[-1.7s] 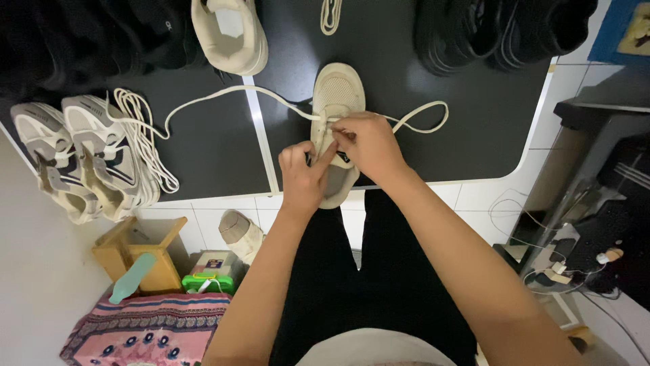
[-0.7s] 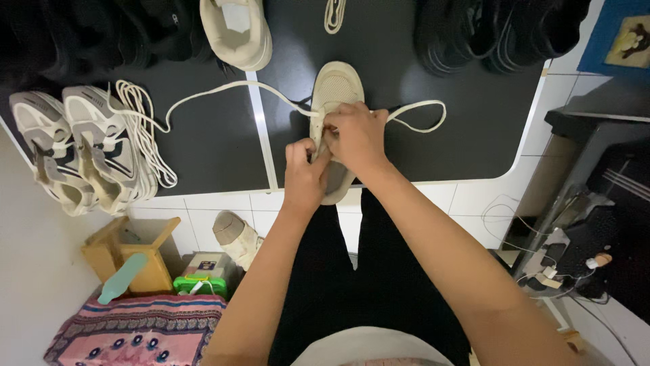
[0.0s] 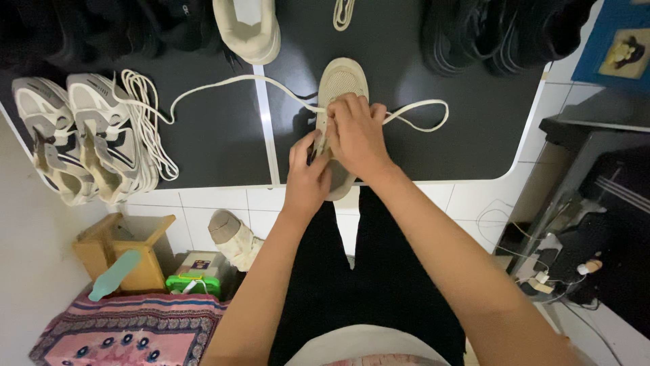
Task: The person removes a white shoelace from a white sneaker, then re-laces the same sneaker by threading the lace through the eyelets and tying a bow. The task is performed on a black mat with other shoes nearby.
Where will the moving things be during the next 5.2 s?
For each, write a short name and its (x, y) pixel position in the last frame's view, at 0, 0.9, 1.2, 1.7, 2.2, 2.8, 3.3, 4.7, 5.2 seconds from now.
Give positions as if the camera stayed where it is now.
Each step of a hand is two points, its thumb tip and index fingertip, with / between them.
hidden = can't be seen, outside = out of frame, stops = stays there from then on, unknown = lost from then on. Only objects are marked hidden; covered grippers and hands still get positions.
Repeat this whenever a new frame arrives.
off-white sneaker: (339, 127) (340, 136) (340, 136) (337, 135) (331, 134) (334, 135) stops
white shoelace: (321, 110) (345, 122) (344, 122) (329, 123) (322, 118) (322, 120) (319, 119) (318, 123) (321, 127)
left hand: (326, 166)/(332, 150) (336, 147)/(328, 150) (333, 143)/(326, 145) (327, 140)/(317, 129) (310, 131)/(315, 127) (311, 134)/(316, 128) (315, 131)/(320, 129) (226, 150)/(209, 135) (300, 144)/(293, 140)
right hand: (327, 121)/(328, 112) outside outside (336, 140)/(334, 128) (324, 132)/(336, 120) (325, 132)/(338, 119) (321, 133)/(329, 123) (346, 138)/(356, 130) (351, 135)/(359, 136)

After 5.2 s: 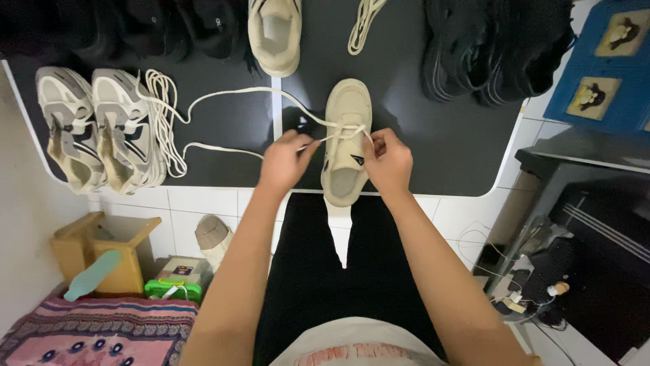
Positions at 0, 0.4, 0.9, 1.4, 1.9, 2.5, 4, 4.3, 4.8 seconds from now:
off-white sneaker: (346, 142) (342, 142) (343, 142) (340, 143) (345, 144) (343, 144) (340, 145) (345, 144) (385, 141)
white shoelace: (336, 129) (334, 130) (333, 130) (330, 131) (334, 131) (331, 133) (328, 132) (331, 126) (364, 123)
left hand: (316, 143)/(308, 139) (316, 153)/(311, 149) (324, 143)/(322, 139) (324, 143)/(321, 138) (318, 144)/(324, 146) (285, 152)/(283, 140) (311, 121)/(317, 133) (287, 103)/(294, 105) (46, 160)/(76, 160)
right hand: (363, 139)/(370, 140) (352, 141)/(362, 138) (351, 173)/(345, 160) (355, 171)/(346, 152) (352, 162)/(350, 133) (350, 174)/(343, 150) (350, 176)/(336, 156) (362, 169)/(358, 145) (405, 162)/(401, 138)

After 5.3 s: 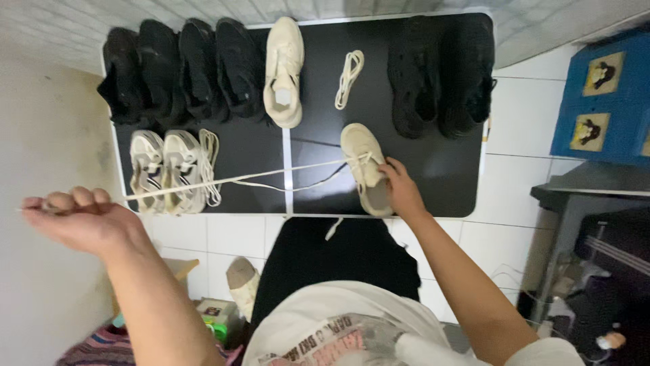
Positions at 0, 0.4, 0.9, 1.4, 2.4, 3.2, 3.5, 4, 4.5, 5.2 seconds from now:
white shoelace: (350, 160) (357, 165) (355, 163) (359, 162) (365, 161) (364, 162) (362, 162) (362, 165) (366, 162) (375, 161)
left hand: (22, 207)/(38, 202) (284, 162)/(290, 162) (348, 171)/(347, 174) (360, 172)/(360, 169) (363, 164)/(363, 162) (362, 169)/(358, 162) (361, 168)/(357, 163) (358, 172)/(361, 163) (366, 169)/(369, 163) (376, 166)/(377, 163)
right hand: (388, 182)/(380, 170) (376, 179)/(371, 168) (366, 173)/(368, 170) (377, 186)/(366, 166) (379, 188)/(368, 166) (371, 172)/(370, 171) (369, 169)/(366, 167) (373, 165)/(374, 166) (369, 172)/(375, 158) (386, 165)/(380, 163)

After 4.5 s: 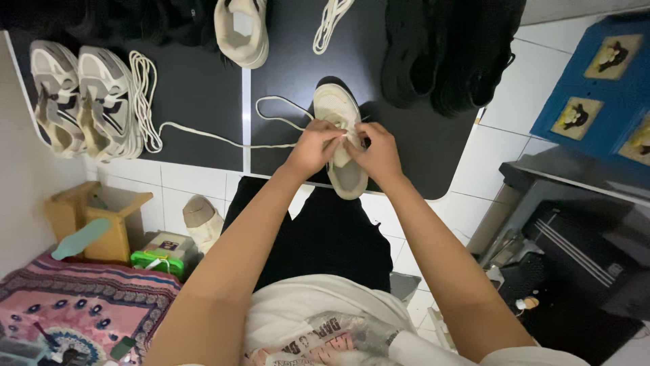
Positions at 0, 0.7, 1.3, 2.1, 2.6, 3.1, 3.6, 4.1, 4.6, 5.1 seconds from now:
off-white sneaker: (341, 139) (348, 141) (345, 141) (339, 140) (342, 146) (344, 145) (329, 145) (330, 145) (343, 138) (351, 144)
white shoelace: (342, 131) (354, 128) (352, 130) (338, 130) (339, 134) (341, 137) (328, 137) (328, 137) (344, 127) (352, 127)
left hand: (341, 140)/(346, 133) (354, 136)/(356, 132) (350, 132)/(351, 131) (329, 146)/(313, 154) (334, 148)/(315, 133) (321, 145)/(317, 147) (309, 154)/(305, 158) (328, 156)/(318, 149) (335, 149)/(325, 144) (320, 137)/(312, 148)
right hand: (345, 144)/(355, 127) (366, 134)/(360, 130) (357, 138)/(356, 130) (463, 158)/(463, 154) (454, 166)/(463, 152) (361, 140)/(369, 150) (378, 161)/(381, 161) (331, 157)/(344, 137) (352, 153)/(367, 136) (359, 140)/(370, 157)

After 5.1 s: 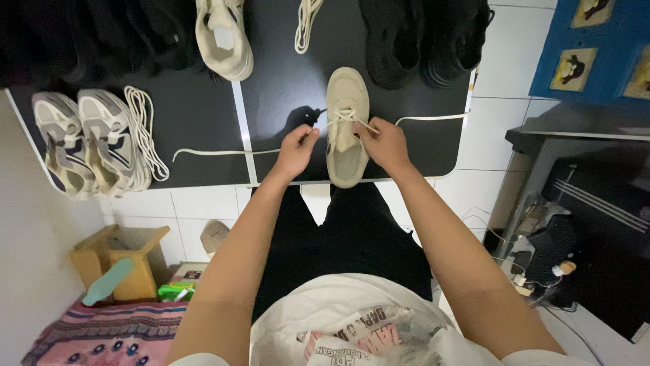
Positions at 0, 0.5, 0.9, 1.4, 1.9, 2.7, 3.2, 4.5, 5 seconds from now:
off-white sneaker: (347, 127) (347, 127) (347, 127) (345, 138) (346, 133) (347, 132) (348, 133) (344, 137) (341, 139)
white shoelace: (345, 117) (345, 123) (350, 128) (345, 129) (342, 126) (338, 125) (339, 124) (332, 128) (332, 131)
left hand: (316, 132)/(310, 144) (243, 133)/(240, 144) (87, 120)/(72, 124) (345, 154)/(326, 146) (332, 144)/(330, 136) (326, 141)/(330, 139) (325, 137)/(330, 138) (203, 155)/(170, 159) (325, 142)/(318, 146)
right hand: (355, 127)/(368, 142) (418, 133)/(419, 142) (618, 119)/(604, 133) (582, 109)/(574, 104) (341, 137)/(339, 131) (341, 137)/(341, 138) (336, 138)/(337, 137) (349, 135)/(359, 121) (348, 136)/(361, 143)

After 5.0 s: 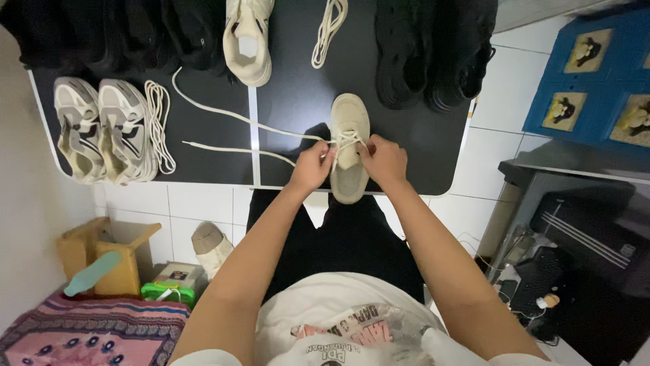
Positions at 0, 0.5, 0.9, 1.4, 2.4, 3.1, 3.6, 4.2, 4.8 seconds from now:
off-white sneaker: (349, 147) (349, 146) (351, 146) (355, 147) (354, 142) (356, 139) (361, 138) stops
white shoelace: (341, 139) (339, 138) (341, 138) (341, 140) (358, 135) (359, 131) (364, 128) (361, 123) (361, 135)
left hand: (334, 149)/(327, 152) (327, 138)/(330, 143) (234, 111)/(252, 119) (13, 158)/(38, 159) (369, 151)/(370, 149) (352, 145)/(347, 138) (365, 141)/(361, 136) (371, 137)/(368, 135) (367, 149)/(360, 137)
right hand: (357, 146)/(368, 153) (355, 142)/(368, 149) (359, 144)/(371, 150) (362, 147)/(373, 148) (372, 140)/(369, 139) (375, 139)/(371, 138) (375, 139)/(371, 138) (375, 138)/(373, 135) (386, 133)/(381, 134)

